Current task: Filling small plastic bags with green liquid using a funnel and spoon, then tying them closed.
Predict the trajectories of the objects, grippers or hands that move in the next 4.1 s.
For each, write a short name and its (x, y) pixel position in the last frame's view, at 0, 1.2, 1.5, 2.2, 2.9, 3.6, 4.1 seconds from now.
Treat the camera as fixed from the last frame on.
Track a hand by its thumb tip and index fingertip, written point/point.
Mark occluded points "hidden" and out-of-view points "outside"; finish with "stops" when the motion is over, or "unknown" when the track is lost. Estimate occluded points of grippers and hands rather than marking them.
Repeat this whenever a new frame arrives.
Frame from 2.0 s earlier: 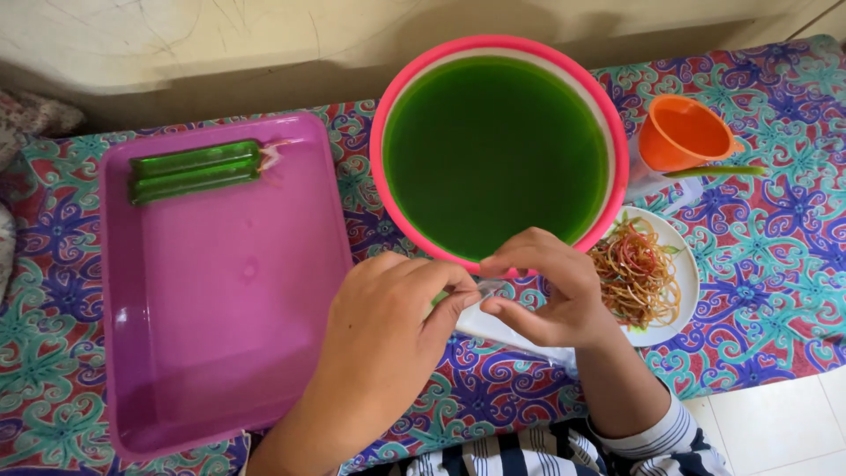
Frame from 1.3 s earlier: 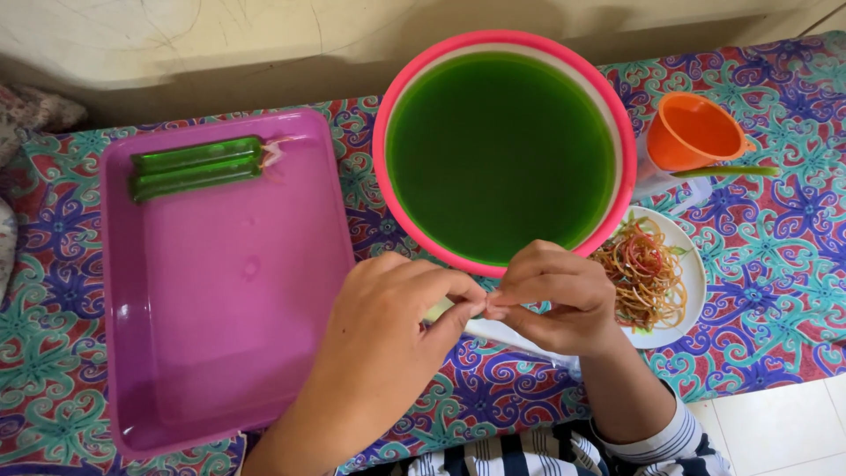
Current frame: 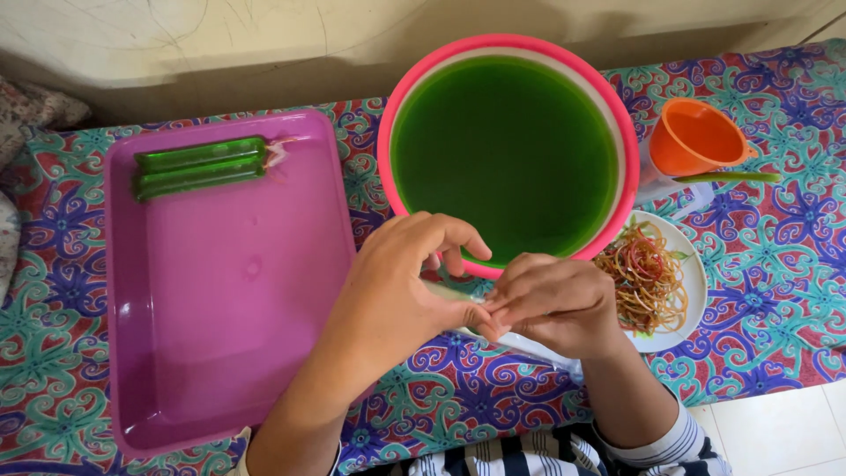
small plastic bag of green liquid: (456, 295) (476, 310) (476, 313) (498, 332) (508, 347) stops
left hand: (502, 338)/(482, 261) (528, 328)/(542, 329) (526, 321)/(529, 321) (500, 314)/(505, 307) (515, 325)/(515, 322) (513, 311)/(512, 311) (511, 314)/(510, 311)
right hand: (509, 328)/(497, 323) (537, 324)/(582, 267) (506, 364)/(537, 258) (514, 323)/(488, 319) (532, 344)/(486, 328) (529, 311)/(492, 344) (531, 324)/(491, 335)

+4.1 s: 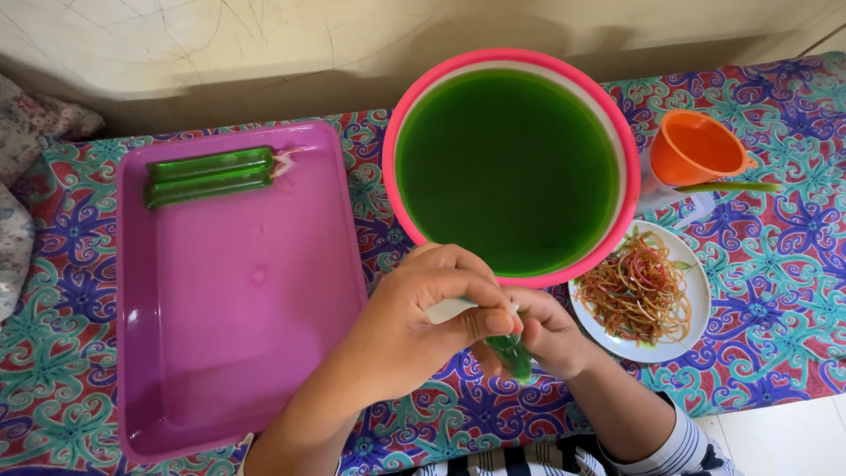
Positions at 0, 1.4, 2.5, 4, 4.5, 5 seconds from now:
small plastic bag of green liquid: (510, 353) (470, 310) (461, 314) (479, 334) (450, 331) (525, 345)
thin tan rubber band: hidden hidden (517, 331) hidden (539, 396) hidden
left hand: (513, 321)/(512, 318) (462, 297)/(475, 297) (509, 298)/(512, 319) (479, 314)/(497, 326) (496, 373)/(520, 370) (518, 400)/(525, 372)
right hand: (533, 331)/(493, 342) (613, 266)/(602, 254) (529, 344)/(531, 325) (520, 313)/(508, 312) (553, 416)/(542, 414) (507, 421)/(514, 463)

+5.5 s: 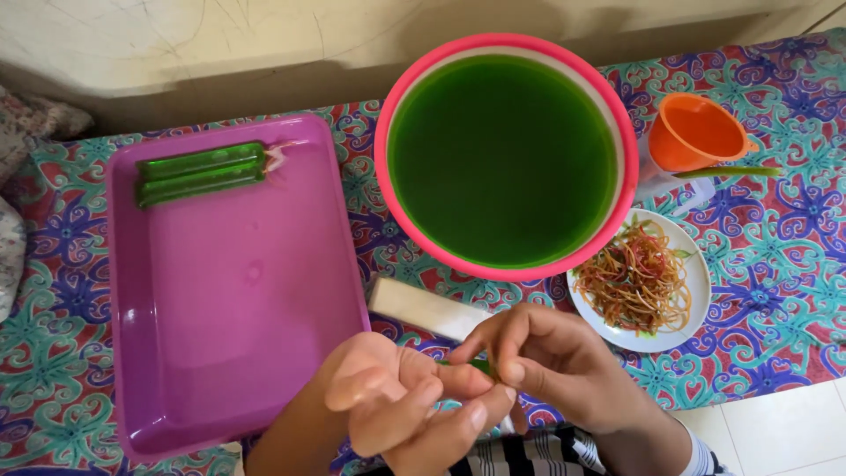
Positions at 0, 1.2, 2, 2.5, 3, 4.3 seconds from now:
small plastic bag of green liquid: (481, 368) (471, 315) (464, 305) (459, 299) (476, 312) hidden
thin tan rubber band: hidden (481, 298) (438, 274) (476, 278) (471, 292) (474, 291)
left hand: (478, 388)/(505, 399) (456, 298)/(467, 299) (424, 282)/(432, 283) (438, 292)/(449, 290) (462, 299)/(469, 305) (472, 302)/(473, 298)
right hand: (508, 365)/(506, 371) (482, 316)/(490, 291) (448, 297)/(444, 292) (483, 284)/(479, 279) (480, 303)/(475, 285) (474, 316)/(488, 315)

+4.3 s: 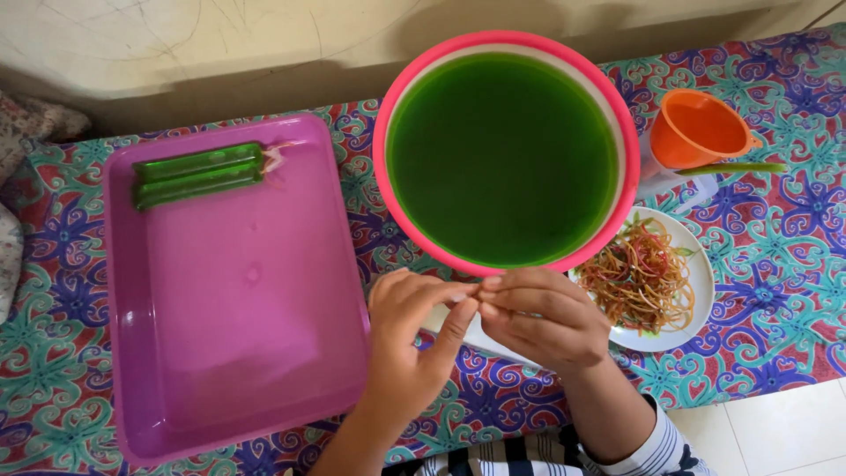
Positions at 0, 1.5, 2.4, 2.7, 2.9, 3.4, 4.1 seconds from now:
small plastic bag of green liquid: hidden (428, 313) (471, 280) (464, 277) (463, 279) (460, 276) (470, 279)
thin tan rubber band: (476, 291) (398, 325) (470, 270) (474, 282) (485, 295) hidden hidden
left hand: (474, 302)/(475, 298) (339, 259)/(320, 264) (451, 293)/(455, 283) (476, 294)/(481, 297) (475, 296)/(485, 296) (476, 291)/(478, 290) (478, 304)/(500, 304)
right hand: (476, 317)/(490, 315) (477, 385)/(470, 388) (495, 269)/(470, 255) (493, 277)/(488, 267) (507, 308)/(523, 314) (479, 302)/(477, 283) (486, 296)/(478, 286)

